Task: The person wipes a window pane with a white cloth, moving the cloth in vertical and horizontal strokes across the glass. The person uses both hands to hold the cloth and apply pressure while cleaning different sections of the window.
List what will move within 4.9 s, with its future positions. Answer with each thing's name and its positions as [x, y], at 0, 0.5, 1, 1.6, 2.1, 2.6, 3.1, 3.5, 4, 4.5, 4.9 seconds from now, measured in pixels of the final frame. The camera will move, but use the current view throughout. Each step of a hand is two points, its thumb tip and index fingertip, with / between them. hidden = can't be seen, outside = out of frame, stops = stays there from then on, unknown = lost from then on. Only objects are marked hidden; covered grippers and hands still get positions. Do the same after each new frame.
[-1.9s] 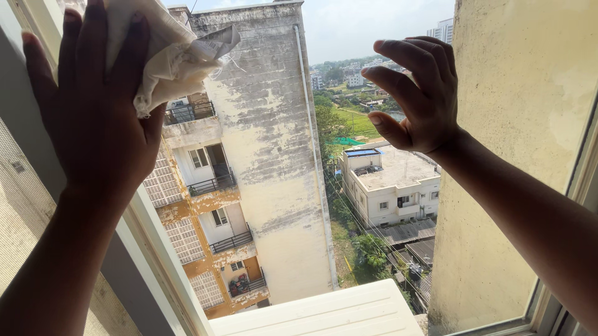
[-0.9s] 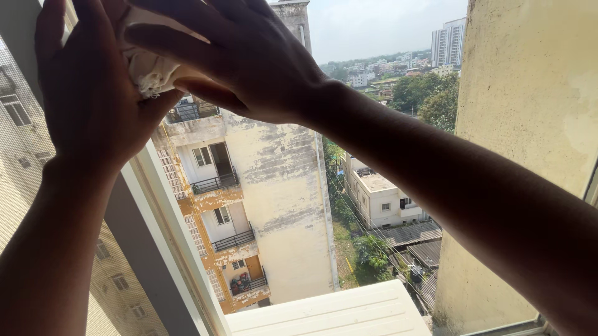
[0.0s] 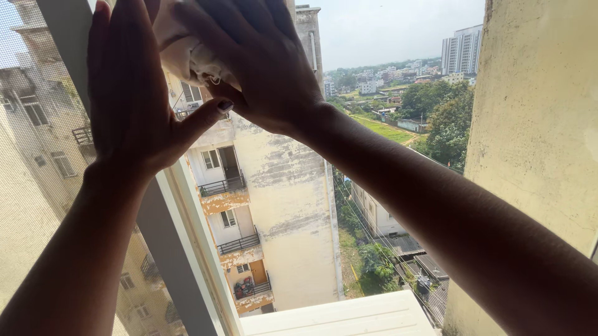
white cloth: [194, 42] [198, 46] [277, 29] [267, 109] [289, 165] [294, 186] [378, 175] [399, 177] [414, 175] [454, 146] [510, 154]
left hand: [226, 106]/outside [219, 105]/[135, 8] [230, 93]/[146, 6] [237, 81]/outside [231, 91]/[195, 23] [238, 107]/[184, 27] [235, 110]/[172, 30] [236, 114]/[173, 33] [239, 137]/[221, 77] [251, 161]/[241, 92] [243, 161]/[233, 89]
right hand: [207, 81]/[182, 8] [217, 71]/[202, 31] [269, 35]/outside [246, 140]/[255, 91] [271, 189]/[282, 163] [294, 214]/[278, 186] [365, 190]/[363, 164] [392, 199]/[386, 168] [389, 208]/[390, 172] [430, 176]/[444, 131] [488, 172]/[505, 137]

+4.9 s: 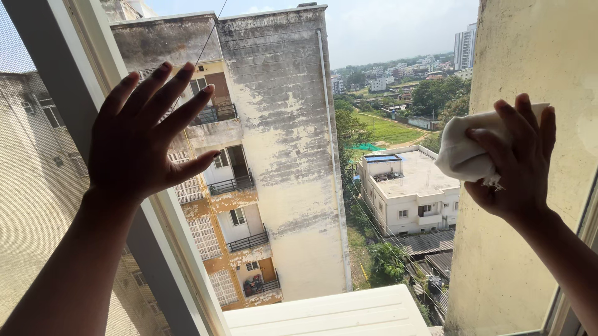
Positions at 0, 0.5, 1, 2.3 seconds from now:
white cloth: [481, 145] [522, 125] [523, 110] [577, 17]
right hand: [461, 163]/[475, 128] [500, 141]/[519, 106] [502, 133]/[514, 94] [554, 45]/[566, 20]

